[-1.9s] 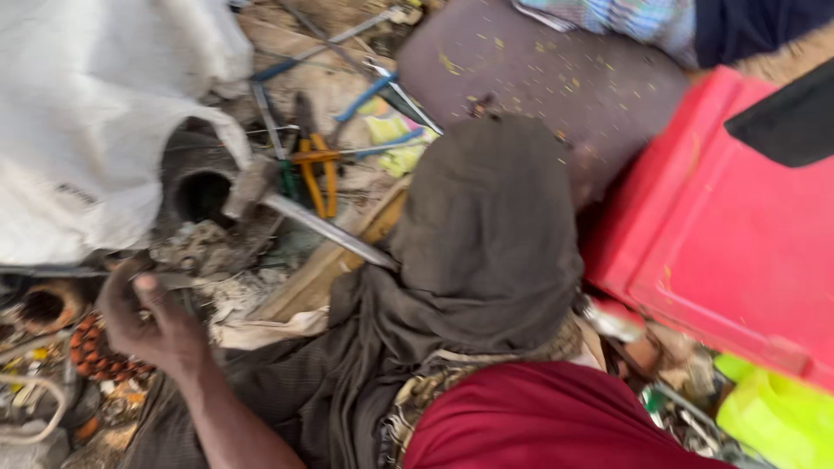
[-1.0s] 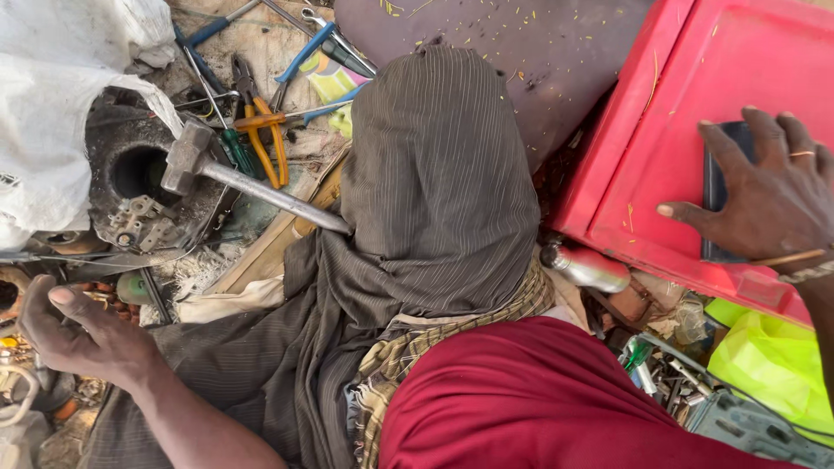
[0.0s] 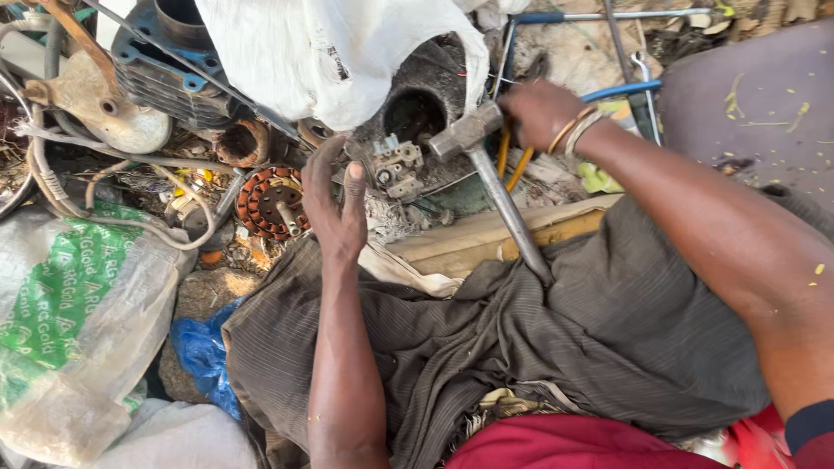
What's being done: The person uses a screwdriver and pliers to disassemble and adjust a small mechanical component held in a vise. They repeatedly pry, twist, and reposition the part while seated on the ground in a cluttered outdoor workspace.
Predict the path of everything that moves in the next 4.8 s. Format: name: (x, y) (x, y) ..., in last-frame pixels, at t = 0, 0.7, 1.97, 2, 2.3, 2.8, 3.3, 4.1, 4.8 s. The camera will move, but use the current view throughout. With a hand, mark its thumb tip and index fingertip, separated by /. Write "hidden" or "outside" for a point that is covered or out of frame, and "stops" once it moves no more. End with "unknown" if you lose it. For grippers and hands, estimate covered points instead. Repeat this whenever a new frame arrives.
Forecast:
green-handled screwdriver: (495, 91) (555, 19) (470, 194) (468, 195) (476, 198) (533, 193) (453, 147) (431, 152) (429, 159)
left hand: (358, 166)/(341, 138) (424, 197)/(380, 135) (427, 201)/(435, 180) (426, 200)/(435, 179) (403, 169)/(413, 151) (375, 163)/(381, 148) (376, 174)/(388, 149) (376, 172)/(393, 148) (395, 165)/(401, 148)
right hand: (509, 124)/(514, 109) (552, 45)/(554, 39) (497, 205)/(490, 180) (499, 206)/(488, 182) (509, 212)/(503, 184) (542, 186)/(556, 161) (463, 173)/(470, 136) (437, 178)/(445, 136) (440, 188)/(447, 147)

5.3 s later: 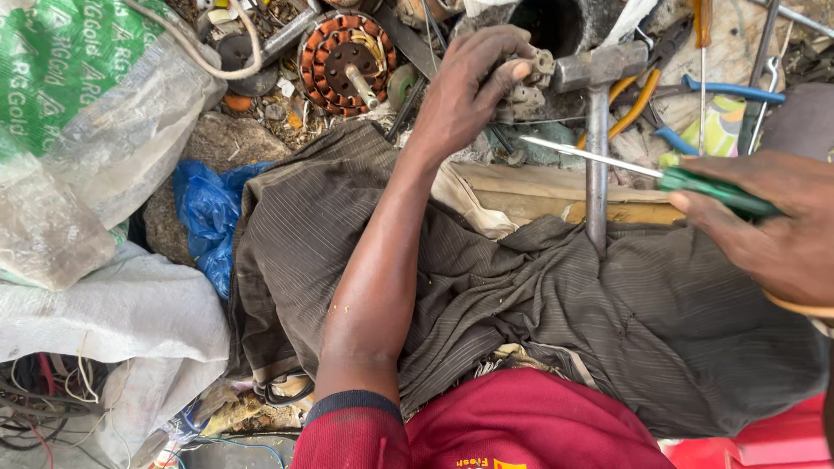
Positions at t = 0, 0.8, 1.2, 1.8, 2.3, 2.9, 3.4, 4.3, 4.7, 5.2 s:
green-handled screwdriver: (662, 176) (630, 118) (625, 104) (638, 111) (632, 118) (631, 118) (654, 102) (626, 113) (628, 108) (631, 105)
left hand: (525, 73)/(524, 56) (527, 74)/(530, 49) (530, 70)/(526, 35) (533, 62)/(558, 15) (543, 45)/(551, 42) (531, 2)/(544, 38) outside/(548, 42) outside/(544, 38) outside/(548, 33) outside/(540, 34)
right hand: (675, 188)/(673, 159) (648, 147)/(650, 98) (648, 127)/(661, 87) (651, 146)/(655, 110) (614, 127)/(629, 110) (633, 131)/(647, 112) (663, 117)/(662, 100) (644, 128)/(675, 107) (632, 123)/(657, 90) (678, 121)/(716, 95)

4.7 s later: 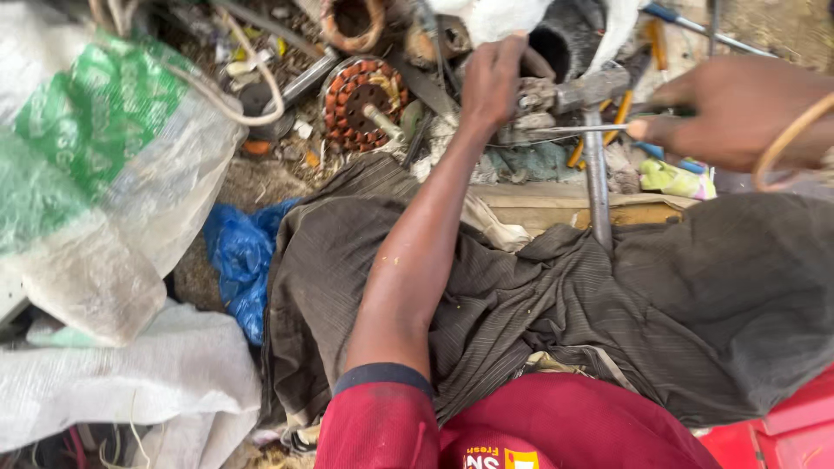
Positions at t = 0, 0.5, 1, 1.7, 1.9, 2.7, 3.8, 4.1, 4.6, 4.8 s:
green-handled screwdriver: (625, 126) (629, 123) (624, 117) (636, 104) (632, 107) (637, 101) (550, 123) stops
small metal carburetor: (532, 107) (522, 104) (525, 102) (524, 98) (522, 99) (523, 101) (524, 95) stops
left hand: (517, 30)/(541, 67) (506, 29)/(532, 68) (503, 28)/(532, 62) (501, 30)/(527, 66) (499, 31)/(523, 66) (499, 31)/(525, 65) (499, 29)/(524, 62) (505, 33)/(527, 68) (503, 36)/(523, 67) (498, 36)/(520, 68)
right hand: (632, 139)/(647, 109) (674, 134)/(700, 110) (651, 142)/(656, 110) (592, 120)/(636, 77) (583, 104)/(613, 86) (593, 110)/(640, 63) (528, 136)/(545, 146) (528, 126)/(538, 140) (531, 129)/(539, 127) (535, 130)/(538, 130)

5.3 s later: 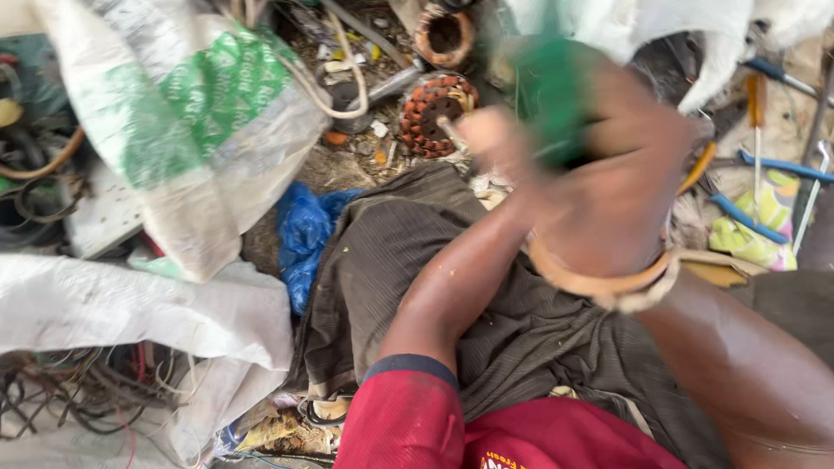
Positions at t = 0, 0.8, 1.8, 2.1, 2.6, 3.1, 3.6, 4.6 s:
green-handled screwdriver: (550, 98) (648, 135) (681, 116) (712, 96) (674, 129) (659, 131) (798, 117) (705, 152)
small metal carburetor: (602, 129) (597, 140) (621, 124) (623, 121) (615, 120) (612, 132) (591, 117) (582, 104)
left hand: (630, 99)/(632, 125) (582, 64)/(595, 103) (610, 61)/(632, 88) (600, 53)/(630, 86) (594, 48)/(625, 86) (640, 79)/(635, 92) (593, 67)/(586, 72) (572, 54)/(571, 60)
right hand: (554, 132)/(568, 97) (609, 165)/(631, 116) (654, 123)/(656, 108) (694, 109)/(681, 110) (652, 153)/(639, 121) (621, 167)/(644, 113) (792, 125)/(821, 119) (744, 178)/(745, 167)

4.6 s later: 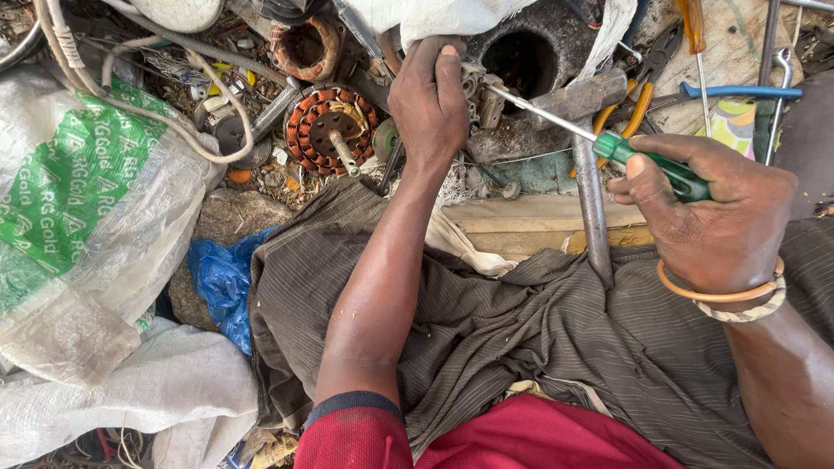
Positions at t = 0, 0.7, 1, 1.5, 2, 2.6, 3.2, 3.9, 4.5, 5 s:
green-handled screwdriver: (601, 142) (588, 157) (582, 162) (579, 160) (585, 155) (605, 118) (574, 102) (588, 114) (606, 86) (651, 69)
small metal carburetor: (478, 99) (476, 98) (479, 97) (477, 94) (478, 94) (479, 98) (464, 100) (477, 101) (476, 94) (520, 133)
left hand: (445, 52)/(456, 50) (439, 52)/(454, 50) (439, 53)/(453, 51) (438, 56)/(451, 54) (441, 53)/(453, 55) (453, 48)/(458, 55) (439, 50)/(448, 45) (447, 54)/(455, 61) (445, 49)/(455, 49) (483, 88)/(501, 93)
right hand: (644, 168)/(650, 150) (618, 185)/(620, 162) (595, 198)/(610, 171) (619, 185)/(615, 180) (608, 175)/(617, 152) (622, 129)/(616, 122) (575, 121)/(589, 87) (613, 132)/(646, 105) (639, 108)/(667, 60) (581, 81)/(657, 29)

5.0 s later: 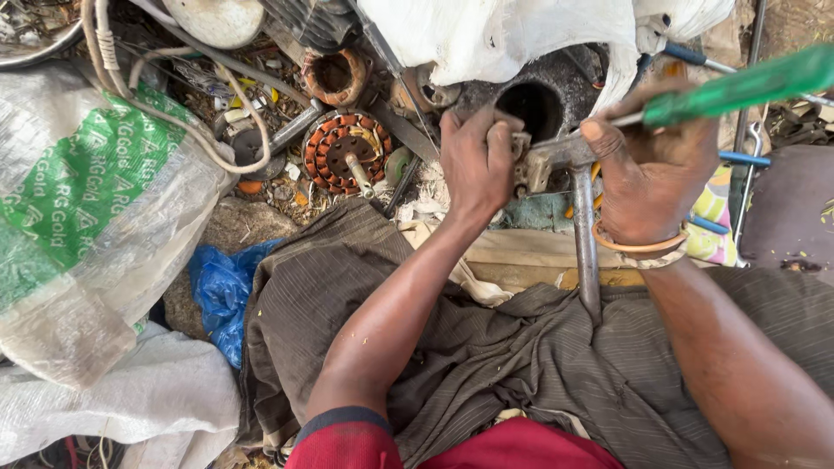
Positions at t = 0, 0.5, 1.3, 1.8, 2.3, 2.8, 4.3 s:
green-handled screwdriver: (652, 115) (614, 119) (634, 116) (551, 130) (565, 117) (237, 179) (576, 144)
left hand: (497, 119)/(510, 126) (495, 116)/(507, 117) (499, 106)/(500, 116) (509, 114)/(506, 126) (512, 111)/(509, 120) (547, 103)/(541, 106) (494, 96)/(518, 104)
right hand: (592, 118)/(658, 83) (576, 122)/(612, 89) (617, 120)/(647, 74) (529, 148)/(536, 146) (536, 131)/(542, 141) (235, 259)/(229, 173) (542, 189)/(558, 122)

